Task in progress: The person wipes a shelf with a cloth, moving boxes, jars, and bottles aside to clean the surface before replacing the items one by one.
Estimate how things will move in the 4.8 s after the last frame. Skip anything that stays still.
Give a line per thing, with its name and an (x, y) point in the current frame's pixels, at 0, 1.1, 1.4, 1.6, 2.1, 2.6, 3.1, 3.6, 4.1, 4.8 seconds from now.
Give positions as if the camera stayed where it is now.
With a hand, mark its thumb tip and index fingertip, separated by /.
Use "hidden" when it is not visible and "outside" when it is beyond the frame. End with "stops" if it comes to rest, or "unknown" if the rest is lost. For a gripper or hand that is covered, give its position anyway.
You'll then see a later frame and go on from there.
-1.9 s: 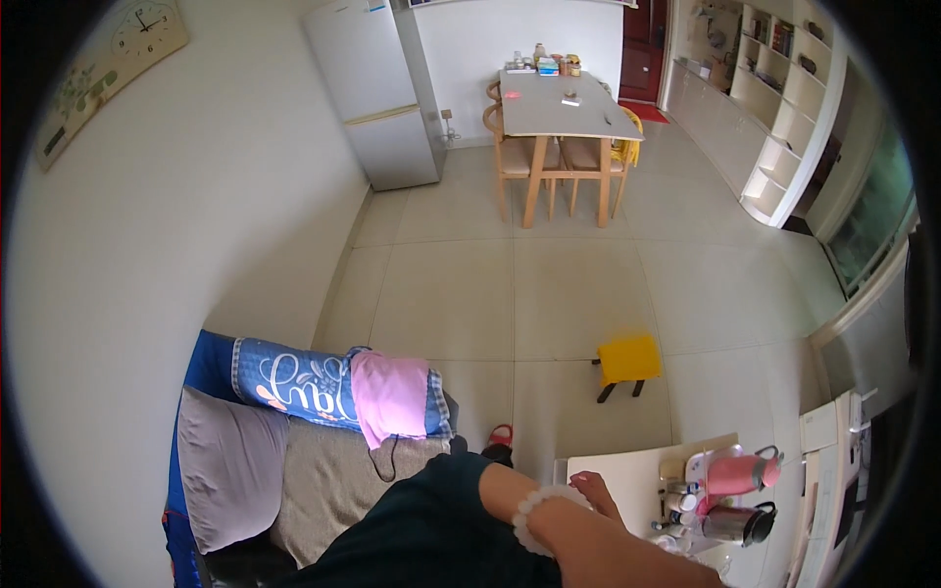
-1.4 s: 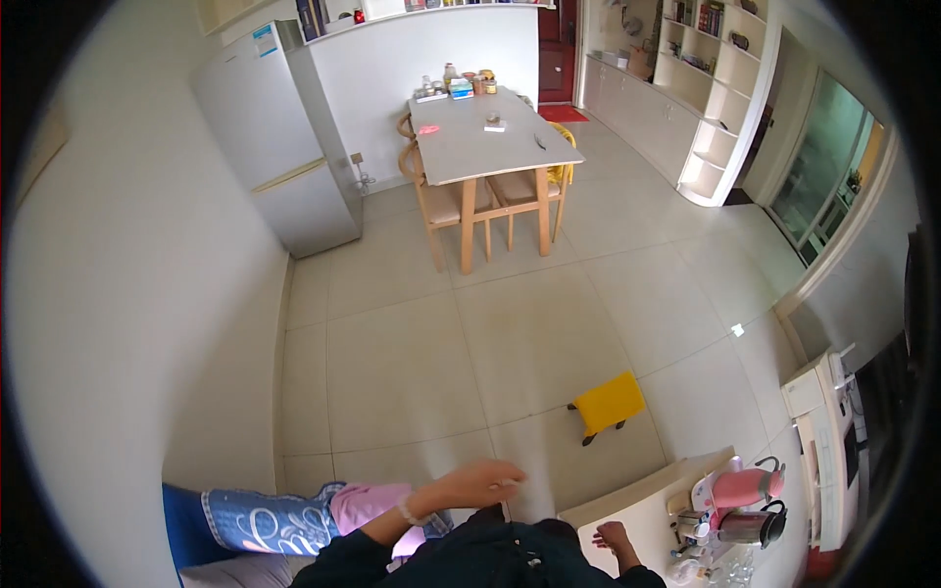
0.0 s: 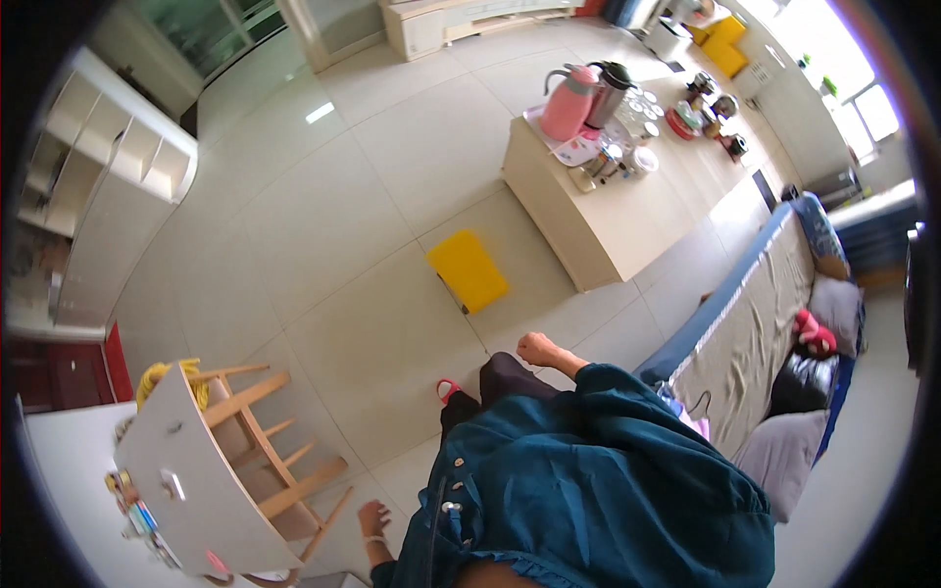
clear drinking glass: hidden hidden (610, 139) (610, 139) (610, 139) (610, 139) (610, 139) (610, 139) (588, 144) (571, 153)
left hand: (377, 503)/(379, 506) (310, 433)/(314, 433) (251, 324)/(253, 323) (257, 258)/(260, 260) (288, 178)/(289, 184) (341, 82)/(340, 88) (390, 49)/(389, 55) (416, 46)/(410, 54) (427, 48)/(422, 55) (422, 51)/(417, 58)
right hand: (520, 349)/(522, 354) (468, 303)/(470, 311) (430, 297)/(434, 303) (457, 299)/(455, 307) (445, 196)/(442, 204) (459, 181)/(455, 186) (577, 146)/(592, 143) (605, 151)/(614, 138) (588, 150)/(597, 142) (571, 157)/(580, 153)

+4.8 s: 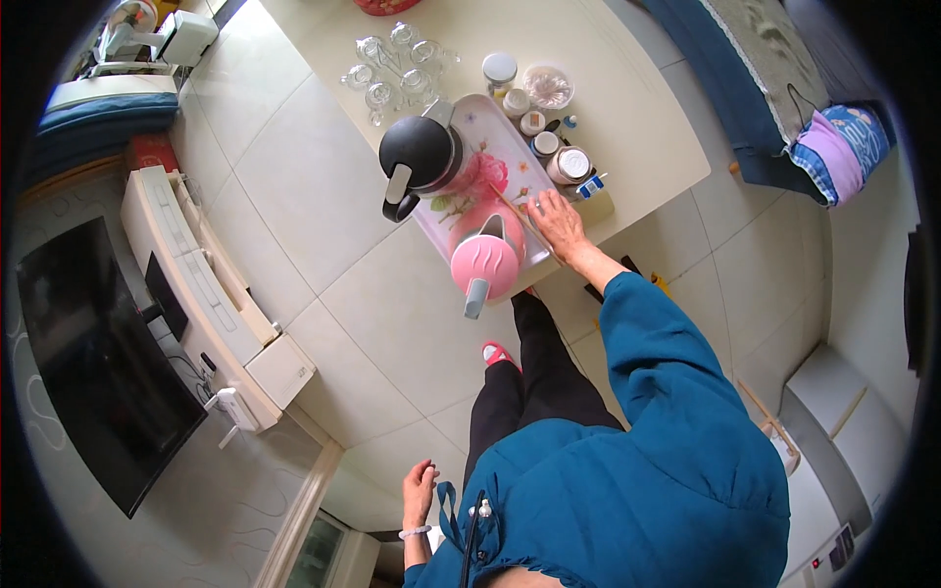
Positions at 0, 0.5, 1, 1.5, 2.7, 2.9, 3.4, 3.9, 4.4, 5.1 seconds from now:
pink thermos jug: (485, 256) (485, 256) (485, 256) (488, 243) (579, 325) (581, 310) (593, 289) (595, 287) stops
left hand: (431, 468)/(432, 461) (419, 451)/(420, 444) (340, 411)/(344, 403) (316, 420)/(320, 414) (351, 412)/(356, 405) (353, 420)/(358, 413) (366, 429)/(370, 422) stops
right hand: (544, 216)/(535, 199) (543, 276)/(547, 252) (500, 280)/(484, 281) (490, 267)/(475, 274) (624, 329)/(606, 349) (618, 302)/(609, 324) (611, 258)/(610, 289) (599, 233)/(605, 271) stops

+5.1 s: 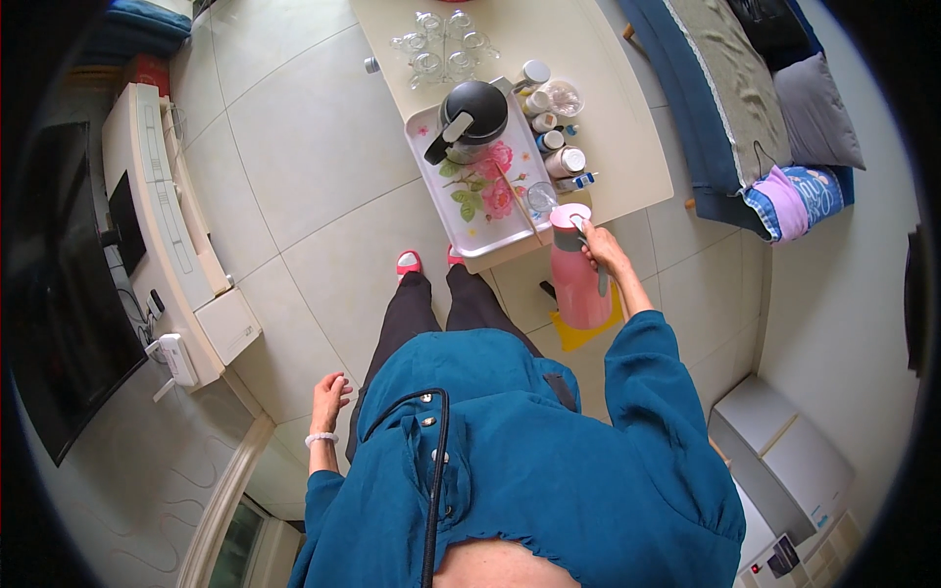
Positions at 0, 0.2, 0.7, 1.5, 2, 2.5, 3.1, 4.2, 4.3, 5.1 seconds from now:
pink thermos jug: (579, 266) (580, 266) (574, 268) (566, 268) (567, 266) (540, 253) (497, 200) (489, 191) stops
right hand: (586, 220)/(586, 250) (586, 220)/(586, 251) (583, 219)/(583, 250) (587, 221)/(581, 249) (609, 253)/(591, 278) (560, 279)/(563, 284) (492, 226)/(495, 226) (484, 294)/(500, 288) (479, 323)/(487, 322) (451, 500)/(447, 498)

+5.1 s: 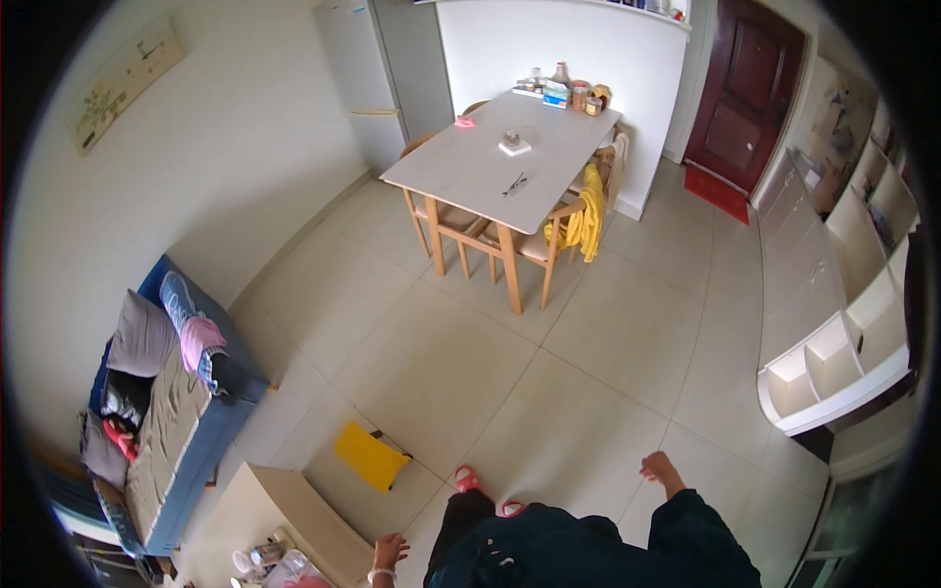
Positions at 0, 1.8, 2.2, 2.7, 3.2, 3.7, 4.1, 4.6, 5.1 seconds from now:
left hand: (399, 537)/(403, 537) (390, 343)/(389, 350) (347, 320)/(347, 324) (350, 301)/(352, 309) (347, 281)/(349, 288) (297, 263)/(299, 270) (299, 226)/(300, 232) (342, 171)/(342, 177) (417, 120)/(420, 126)
right hand: (640, 462)/(641, 466) (486, 23)/(467, 27) (336, 67)/(336, 54) (373, 67)/(370, 57) (411, 123)/(407, 125) (398, 169)/(400, 172) (412, 165)/(421, 164) (418, 164)/(422, 167) (452, 139)/(453, 142)

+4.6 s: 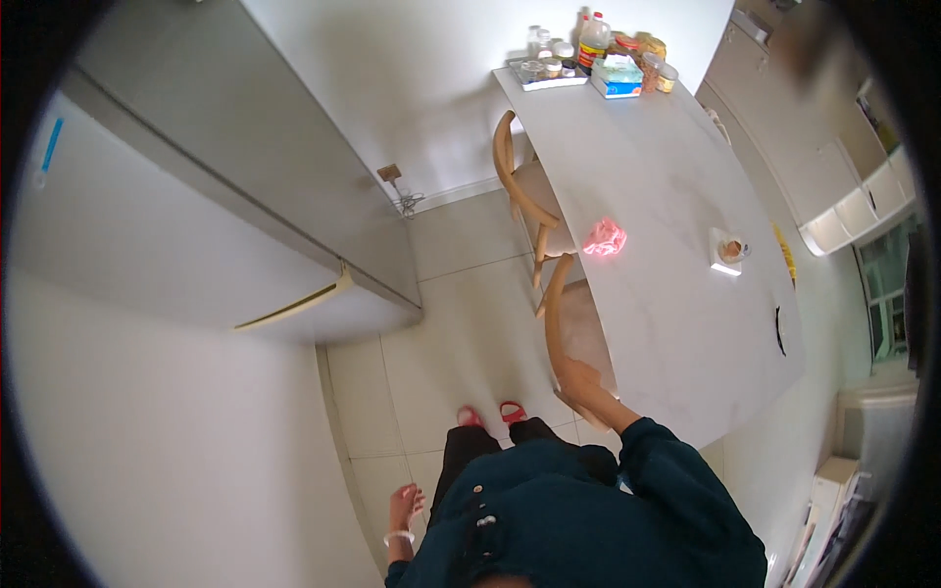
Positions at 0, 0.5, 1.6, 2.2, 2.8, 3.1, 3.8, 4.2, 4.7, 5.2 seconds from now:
wooden chair with beige seat: (529, 188) (529, 188) (517, 171) (501, 169) (469, 193) (470, 196) (463, 165) stops
pink cloth: (604, 238) (604, 238) (604, 238) (604, 238) (604, 238) (604, 238) (581, 218) (520, 180) (514, 174) (501, 166)
left hand: (415, 488)/(418, 486) (421, 288)/(426, 288) (516, 195)/(511, 198) (474, 190)/(471, 190) (406, 213)/(405, 213) (402, 212)/(402, 213) (473, 196)/(466, 175) (523, 177)/(534, 183) (490, 161)/(500, 165) (470, 118)/(485, 131)
right hand: (560, 379)/(566, 376) (586, 295)/(591, 298) (544, 392)/(550, 392) (540, 396)/(556, 389) (539, 390)/(555, 387) (574, 302)/(578, 296) (591, 226)/(586, 224) (534, 188)/(525, 191) (549, 170)/(543, 179) (541, 180)/(546, 178)

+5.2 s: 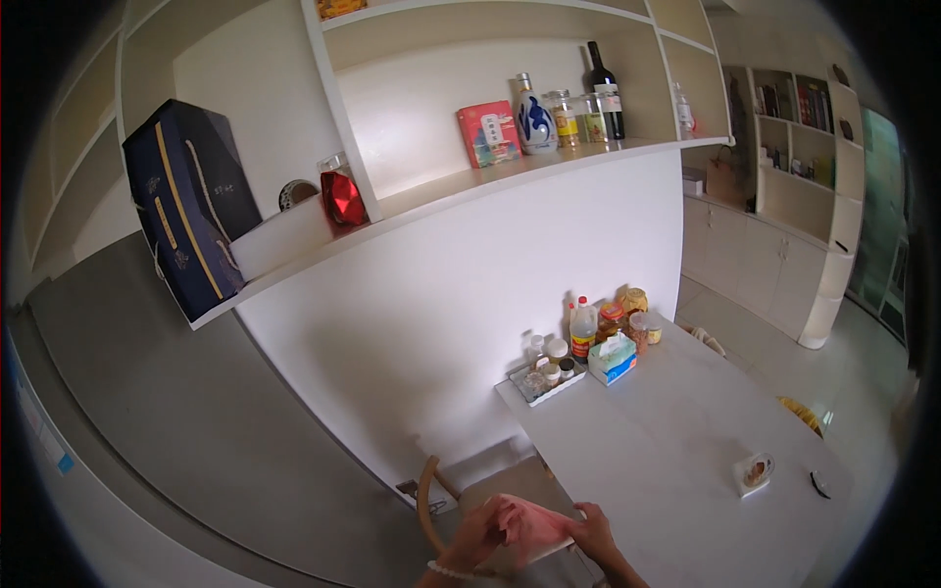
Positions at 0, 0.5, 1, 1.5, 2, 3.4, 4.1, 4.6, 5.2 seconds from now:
pink cloth: (532, 526) (554, 548) (594, 537) (601, 524) (653, 563) (646, 562) (650, 564) (644, 564) (642, 564)
left hand: (496, 496)/(512, 505) (577, 547)/(582, 543) (498, 549)/(504, 555) (467, 560)/(457, 562) (468, 559)/(456, 566) (464, 560)/(468, 568) stops
right hand: (569, 518)/(573, 511) (581, 526)/(547, 543) (621, 510)/(596, 513) (625, 501)/(607, 510) (678, 543)/(666, 546) (670, 544)/(666, 547) (676, 543)/(669, 547) (668, 544)/(654, 547) (664, 542)/(657, 546)

